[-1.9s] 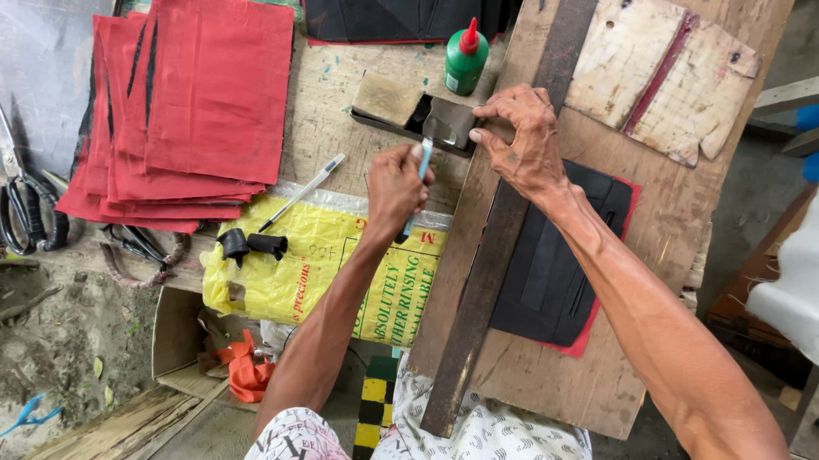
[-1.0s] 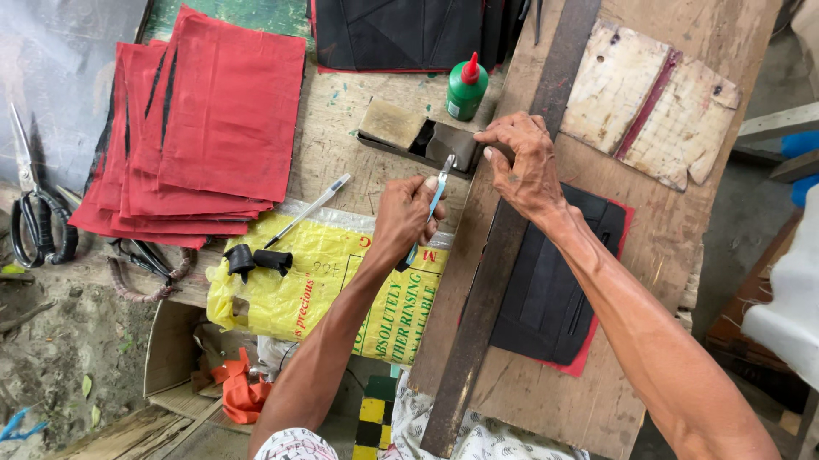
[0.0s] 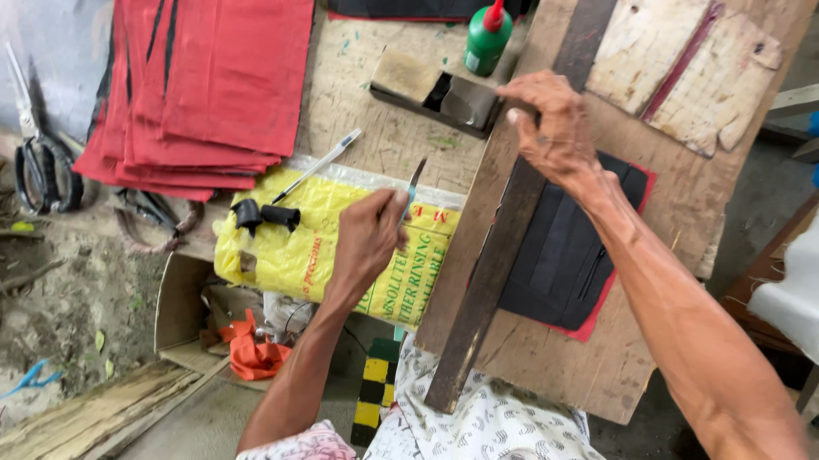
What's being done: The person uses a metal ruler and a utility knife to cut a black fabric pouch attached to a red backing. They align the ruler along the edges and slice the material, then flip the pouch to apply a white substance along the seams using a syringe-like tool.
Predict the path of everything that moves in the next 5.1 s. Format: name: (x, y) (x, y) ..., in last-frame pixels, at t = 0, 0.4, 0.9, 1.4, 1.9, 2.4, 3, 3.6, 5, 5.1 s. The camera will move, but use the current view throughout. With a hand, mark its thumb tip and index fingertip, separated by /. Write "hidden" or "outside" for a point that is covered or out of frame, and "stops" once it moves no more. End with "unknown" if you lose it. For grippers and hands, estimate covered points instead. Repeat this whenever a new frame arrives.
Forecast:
light blue utility knife: (409, 197) (395, 228) (447, 205) (415, 204) (514, 165) (517, 155) (521, 155) (514, 172) (491, 242) (490, 243)
left hand: (405, 196)/(408, 214) (391, 228)/(399, 236) (451, 208)/(443, 219) (419, 212)/(424, 200) (515, 166)/(521, 171) (521, 156)/(521, 172) (522, 155)/(515, 168) (513, 175)/(506, 187) (488, 251)/(489, 253) (489, 253)/(488, 254)
right hand: (517, 116)/(500, 95) (495, 155)/(489, 141) (514, 152)/(510, 146) (509, 249)/(541, 144) (510, 250)/(540, 148) (514, 243)/(537, 153) (512, 245)/(539, 151) (515, 247)/(536, 152) (505, 262)/(534, 163) (503, 261)/(530, 162)

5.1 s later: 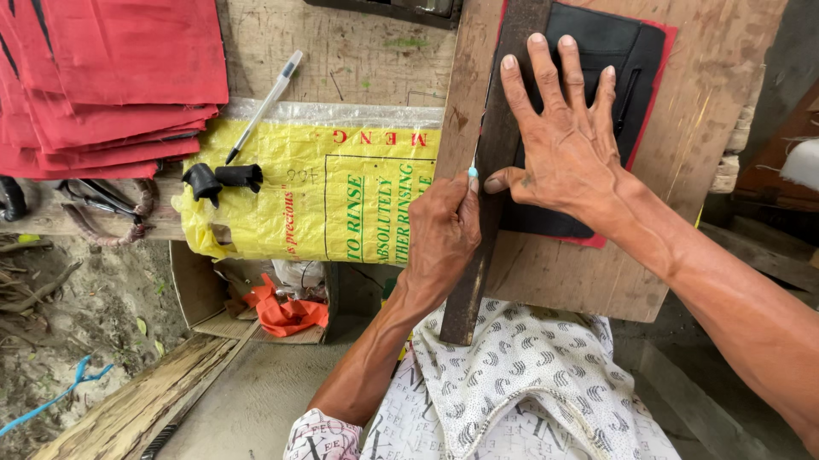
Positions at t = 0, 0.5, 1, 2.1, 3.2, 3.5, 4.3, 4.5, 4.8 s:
light blue utility knife: (472, 174) (469, 190) (453, 260) (489, 49) (474, 141) (472, 153) (468, 175) (468, 180) (468, 188)
left hand: (472, 187)/(472, 188) (469, 202)/(468, 205) (450, 271)/(455, 259) (490, 52)/(492, 74) (473, 148)/(471, 157) (469, 164)/(469, 170) (466, 188)/(468, 185) (468, 191)/(469, 187) (465, 205)/(465, 205)
right hand: (491, 190)/(508, 58) (482, 204)/(509, 64) (480, 207)/(510, 60) (491, 187)/(510, 47) (510, 175)/(513, 45) (506, 175)/(513, 45) (496, 203)/(504, 76) (491, 202)/(503, 74) (489, 203)/(503, 76)

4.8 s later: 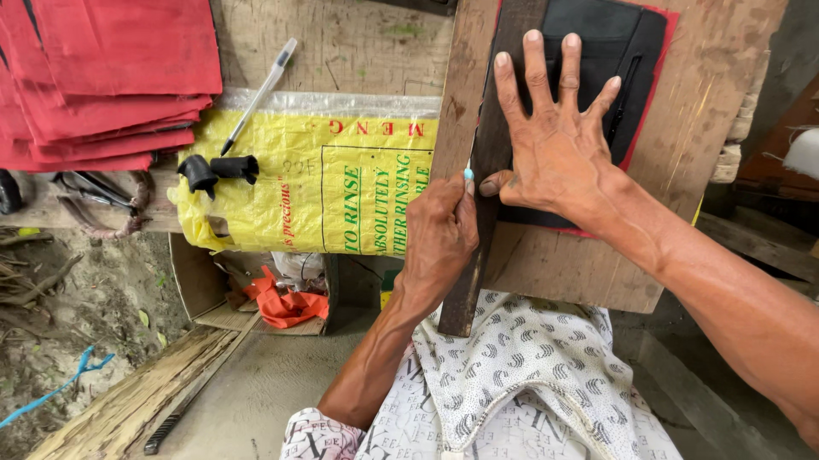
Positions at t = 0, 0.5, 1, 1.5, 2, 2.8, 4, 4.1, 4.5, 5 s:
light blue utility knife: (468, 175) (451, 257) (465, 168) (466, 159) (468, 171) (423, 238) (486, 49) (487, 64) (473, 145) (393, 287)
long dark metal ruler: (495, 128) (492, 136) (489, 132) (489, 134) (491, 135) (493, 118) (499, 110) (502, 109) (501, 110) (489, 135)
left hand: (466, 193)/(465, 192) (452, 267)/(453, 248) (466, 177)/(467, 164) (466, 166)/(466, 169) (465, 185)/(462, 193) (423, 242)/(435, 238) (488, 55)/(481, 71) (483, 77)/(480, 90) (474, 157)/(470, 168) (427, 276)/(407, 272)
right hand: (490, 190)/(504, 59) (482, 197)/(502, 61) (490, 192)/(498, 62) (494, 191)/(500, 63) (492, 192)/(502, 61) (486, 178)/(503, 47) (503, 163)/(510, 26) (506, 159)/(512, 25) (499, 160)/(517, 28) (519, 118)/(558, 27)

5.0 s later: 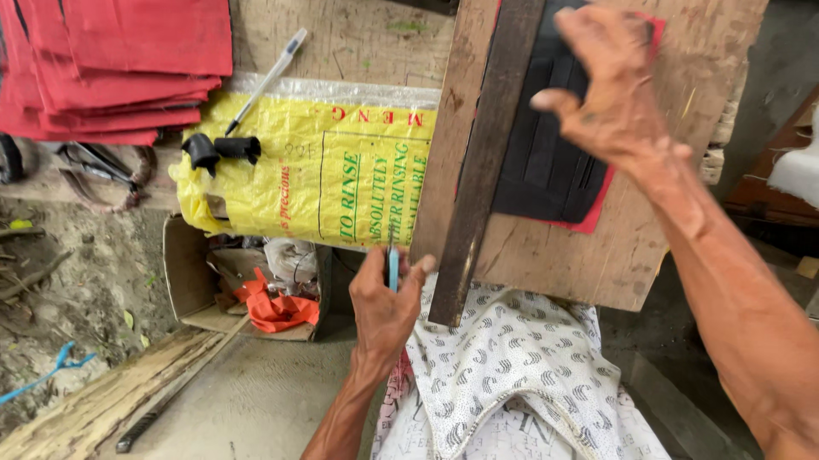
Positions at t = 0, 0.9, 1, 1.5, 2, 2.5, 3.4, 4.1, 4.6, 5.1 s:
light blue utility knife: (393, 267) (336, 275) (340, 274) (419, 257) (420, 250) (442, 256) (443, 255) (431, 272) stops
long dark metal ruler: (494, 121) (432, 138) (435, 134) (504, 116) (505, 106) (514, 105) (514, 116) (506, 121) stops
black pouch with red backing: (563, 128) (548, 131) (558, 138) (599, 121) (599, 120) (594, 119) (591, 110) stops
left hand: (427, 257)/(407, 253) (361, 273)/(367, 268) (370, 270)/(373, 266) (449, 253)/(452, 260) (448, 242)/(453, 252) (469, 244)/(462, 258) (471, 247)/(465, 265) (459, 259)/(454, 275) stops
right hand: (524, 105)/(565, 19) (591, 92)/(643, 55) (620, 101)/(662, 84) (651, 157)/(686, 109) (643, 158)/(685, 100) (645, 157)/(678, 114) (522, 83)/(540, 44) (528, 89)/(538, 46) stops

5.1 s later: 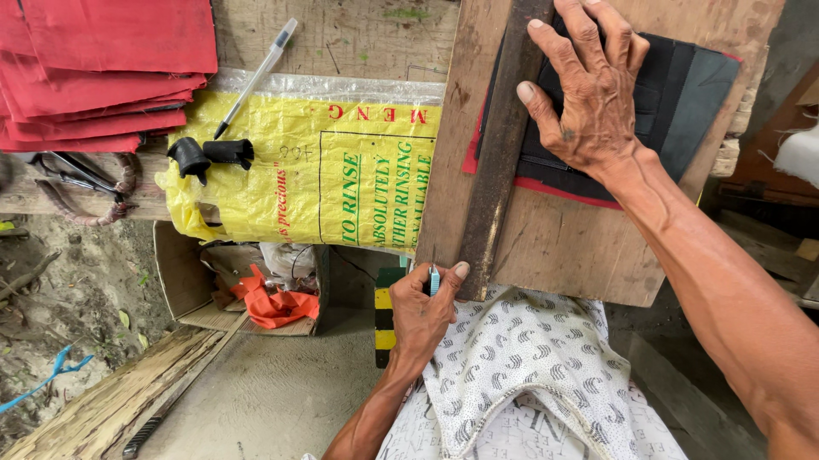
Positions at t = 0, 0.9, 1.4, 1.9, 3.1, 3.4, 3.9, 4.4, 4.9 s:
light blue utility knife: (434, 279) (433, 279) (433, 279) (433, 279) (435, 280) (433, 281) (402, 257) (498, 62) (501, 49)
long dark metal ruler: (504, 123) (505, 122) (504, 121) (506, 120) (508, 121) (508, 122) (512, 110) (514, 101) (514, 103)
left hand: (462, 267)/(456, 286) (459, 264)/(447, 291) (459, 264)/(446, 294) (458, 265)/(446, 293) (460, 266)/(449, 292) (458, 267)/(449, 294) (418, 260)/(405, 227) (497, 75)/(502, 65) (500, 57)/(503, 59)
right hand: (524, 89)/(538, 36) (523, 93)/(539, 42) (521, 99)/(528, 37) (500, 161)/(529, 33) (504, 158)/(527, 38) (504, 158)/(527, 36) (490, 151)/(533, 28) (510, 151)/(523, 34) (504, 151)/(521, 32)

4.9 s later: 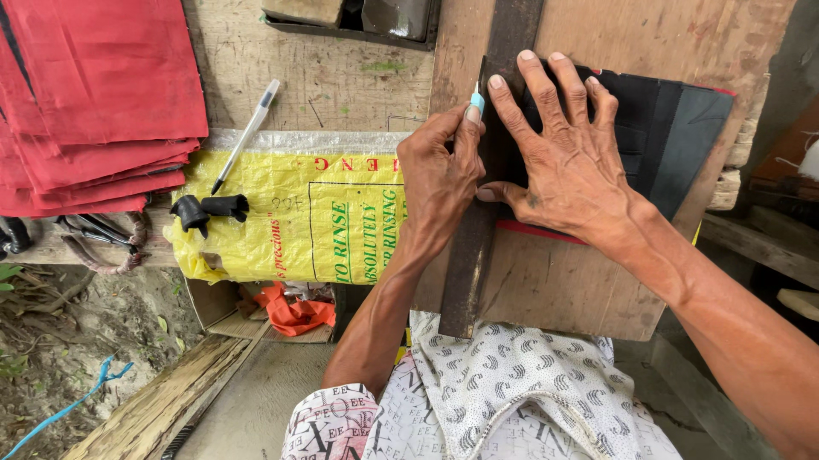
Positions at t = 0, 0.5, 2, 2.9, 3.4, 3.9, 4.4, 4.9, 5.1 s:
light blue utility knife: (476, 103) (477, 107) (392, 91) (400, 73) (372, 63) (373, 59) (392, 68) stops
long dark metal ruler: (495, 151) (495, 155) (496, 135) stops
left hand: (475, 112)/(480, 111) (473, 121)/(475, 115) (386, 98)/(407, 111) (391, 74)/(402, 69) (375, 73)/(369, 64) (382, 70)/(382, 71) (386, 78)/(390, 80) stops
right hand: (490, 195)/(495, 86) (485, 199)/(494, 86) (479, 209)/(496, 83) stops

